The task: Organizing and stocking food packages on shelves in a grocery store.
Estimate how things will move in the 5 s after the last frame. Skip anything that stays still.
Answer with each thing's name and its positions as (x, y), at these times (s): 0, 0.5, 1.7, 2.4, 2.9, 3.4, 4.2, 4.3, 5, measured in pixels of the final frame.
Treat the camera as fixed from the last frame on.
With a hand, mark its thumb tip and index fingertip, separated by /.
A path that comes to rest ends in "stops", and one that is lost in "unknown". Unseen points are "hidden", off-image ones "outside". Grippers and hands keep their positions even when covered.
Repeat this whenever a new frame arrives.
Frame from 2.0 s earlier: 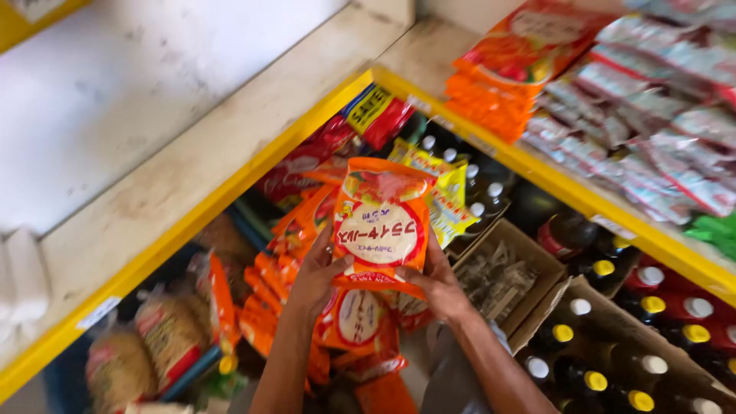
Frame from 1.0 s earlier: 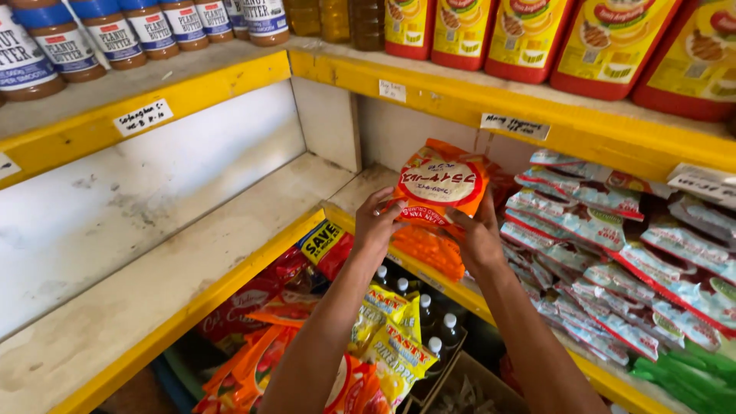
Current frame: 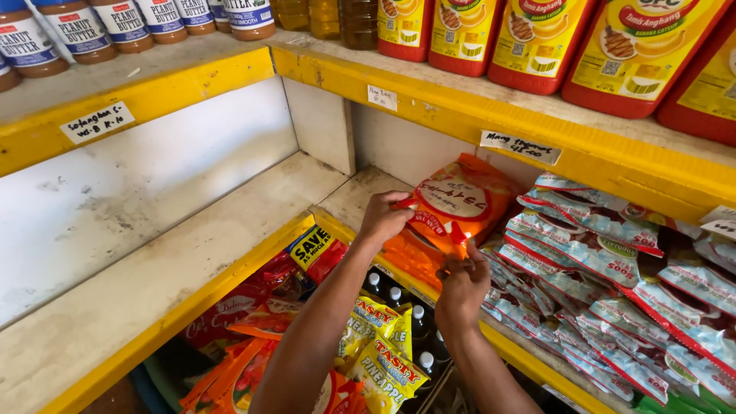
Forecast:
orange bread crumbs packet: (458, 201) (460, 203) (433, 211) stops
left hand: (412, 212)/(409, 196) (417, 208)/(411, 202) (341, 298)/(329, 284) outside outside outside outside outside outside
right hand: (453, 257)/(468, 245) (458, 270)/(470, 264) (409, 357)/(411, 351) outside unknown

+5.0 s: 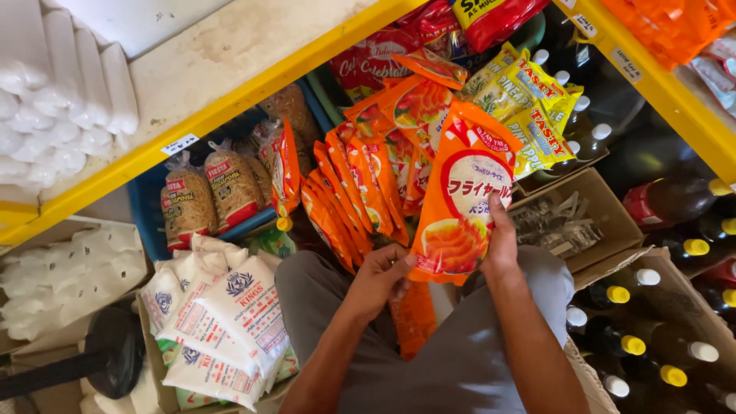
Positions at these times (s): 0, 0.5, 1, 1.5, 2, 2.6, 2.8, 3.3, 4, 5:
orange bread crumbs packet: (466, 193) (462, 190) (453, 193) (402, 222) (392, 258) (381, 235) (369, 232) (367, 222) (398, 229) (389, 225)
left hand: (409, 257)/(407, 269) (414, 262)/(411, 273) (402, 261)/(404, 253) (382, 242)/(388, 229) (342, 220)/(336, 202) (338, 202)/(339, 203) (319, 195)/(326, 197) (276, 171)/(284, 175) (398, 195)/(386, 198) (329, 171)/(326, 172)
right hand: (494, 196)/(475, 188) (486, 194)/(471, 191) (479, 194)/(471, 188) (416, 240)/(423, 210) (421, 276)/(415, 254) (430, 253)/(422, 227) (430, 251)/(424, 226) (444, 225)/(444, 224) (406, 256)/(422, 200) (420, 252)/(425, 230)

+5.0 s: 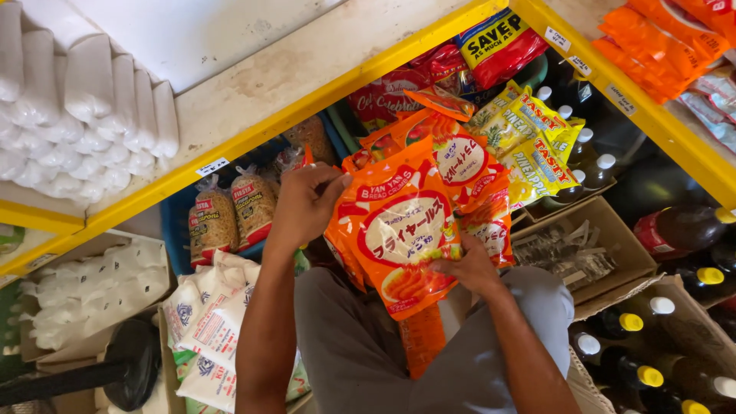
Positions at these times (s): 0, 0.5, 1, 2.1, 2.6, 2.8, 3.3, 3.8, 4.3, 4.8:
orange bread crumbs packet: (399, 230) (421, 212) (412, 225) (424, 234) (425, 235) (427, 240) (424, 249) (437, 212) (471, 189) outside
left hand: (346, 180)/(343, 181) (397, 235)/(391, 211) (397, 239)/(400, 223) (402, 231)/(406, 224) (408, 245)/(414, 238) (399, 236)/(408, 235) (391, 220)/(399, 218) (417, 260)/(418, 242) (423, 230)/(418, 210) (533, 77)/(528, 60)
right hand: (432, 265)/(437, 244) (440, 253)/(446, 235) (442, 267)/(436, 241) (444, 251)/(443, 238) (444, 248)/(441, 238) (446, 253)/(442, 241) (444, 257)/(440, 245) (449, 255)/(450, 234) (471, 243)/(480, 217) (645, 101)/(678, 75)

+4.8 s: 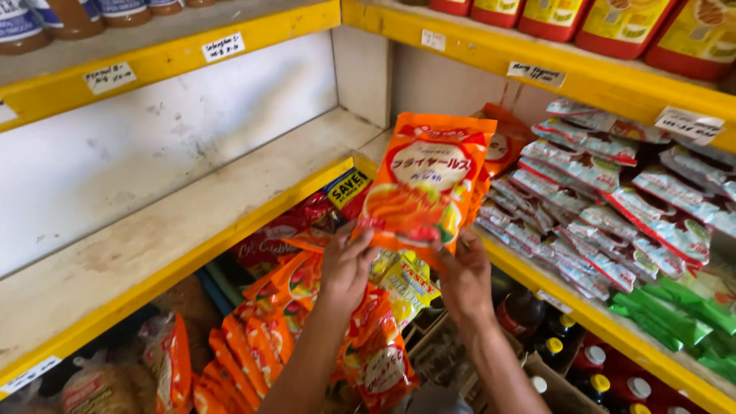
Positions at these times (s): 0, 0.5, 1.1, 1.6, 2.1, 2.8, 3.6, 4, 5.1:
orange bread crumbs packet: (425, 182) (465, 137) (472, 134) (475, 128) (477, 127) (451, 140) hidden hidden hidden
orange bread crumbs packet: (173, 366) (173, 366) (173, 366) (173, 366) (173, 366) (173, 366) (173, 366) (165, 335) (175, 324)
left hand: (367, 236)/(362, 223) (407, 164)/(403, 152) (424, 146)/(416, 142) (427, 144)/(418, 144) (429, 141)/(418, 142) (369, 171)/(355, 183) (225, 255)/(200, 264) (179, 286)/(147, 297) (193, 328)/(184, 319)
right hand: (437, 247)/(448, 230) (473, 181)/(479, 165) (480, 176)/(492, 170) (481, 170)/(492, 181) (480, 170)/(491, 181) (425, 182)/(438, 188) (241, 243)/(263, 235) (176, 284)/(206, 270) (187, 304)/(194, 305)

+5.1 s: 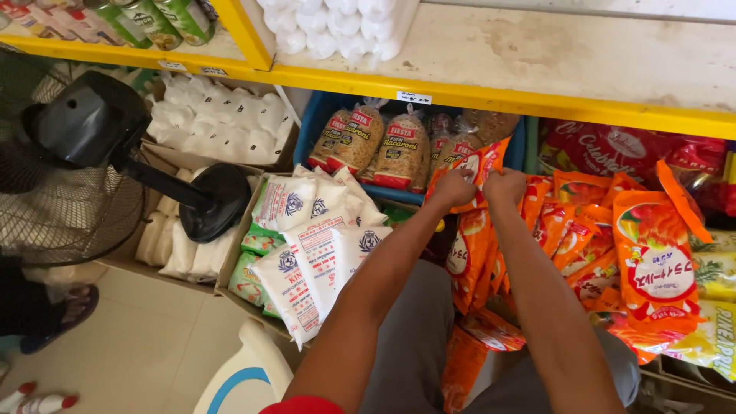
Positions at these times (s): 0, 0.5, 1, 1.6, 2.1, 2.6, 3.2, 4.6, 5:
orange bread crumbs packet: (471, 175) (477, 153) (508, 190) (497, 200) (519, 215) (519, 234) (543, 264) (558, 303) (557, 327)
left hand: (475, 188)/(472, 173) (481, 159)/(445, 118) (478, 182)/(484, 167) (474, 164)/(476, 159) (497, 149)/(502, 152) (487, 139)/(494, 148) (536, 242)/(533, 228) (539, 337)/(540, 310) (533, 343)/(536, 321)
right hand: (494, 169)/(495, 175) (505, 140)/(507, 138) (580, 142)/(575, 138) (514, 211)/(512, 188) (543, 217)/(539, 204) (535, 272)/(534, 249) (545, 321)/(546, 297) (564, 350)/(563, 330) (575, 350)/(573, 333)

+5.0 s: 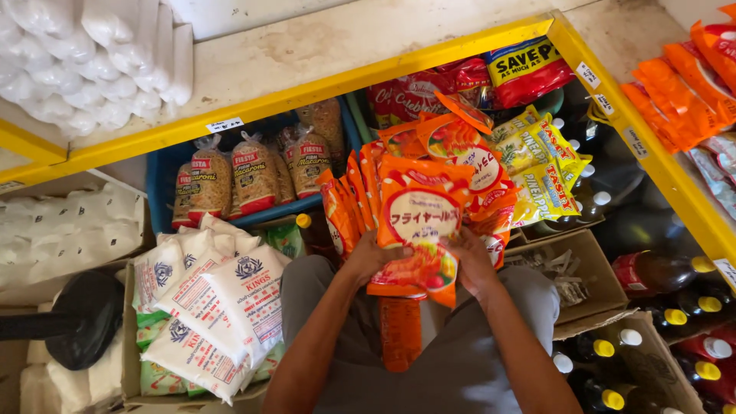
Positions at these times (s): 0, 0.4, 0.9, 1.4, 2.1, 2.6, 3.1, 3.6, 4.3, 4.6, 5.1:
orange bread crumbs packet: (421, 230) (424, 254) (453, 223) (457, 224) (452, 181) (423, 189) (419, 197) (449, 162) (731, 29) outside outside
left hand: (409, 251)/(408, 235) (403, 260)/(404, 253) (411, 267)/(417, 276) (408, 280)/(410, 286) (390, 207)/(393, 192) (388, 170)/(396, 164) (399, 168)/(400, 154) (411, 85)/(422, 72) (564, 91)/(555, 73) (619, 39)/(605, 26) (712, 18)/(686, 3)
right hand: (443, 240)/(439, 229) (457, 227)/(450, 221) (492, 213)/(484, 203) (500, 211)/(486, 204) (464, 210)/(466, 186) (455, 243)/(448, 218) (454, 251)/(448, 225) (479, 221)/(477, 191) (671, 109)/(692, 82) outside outside

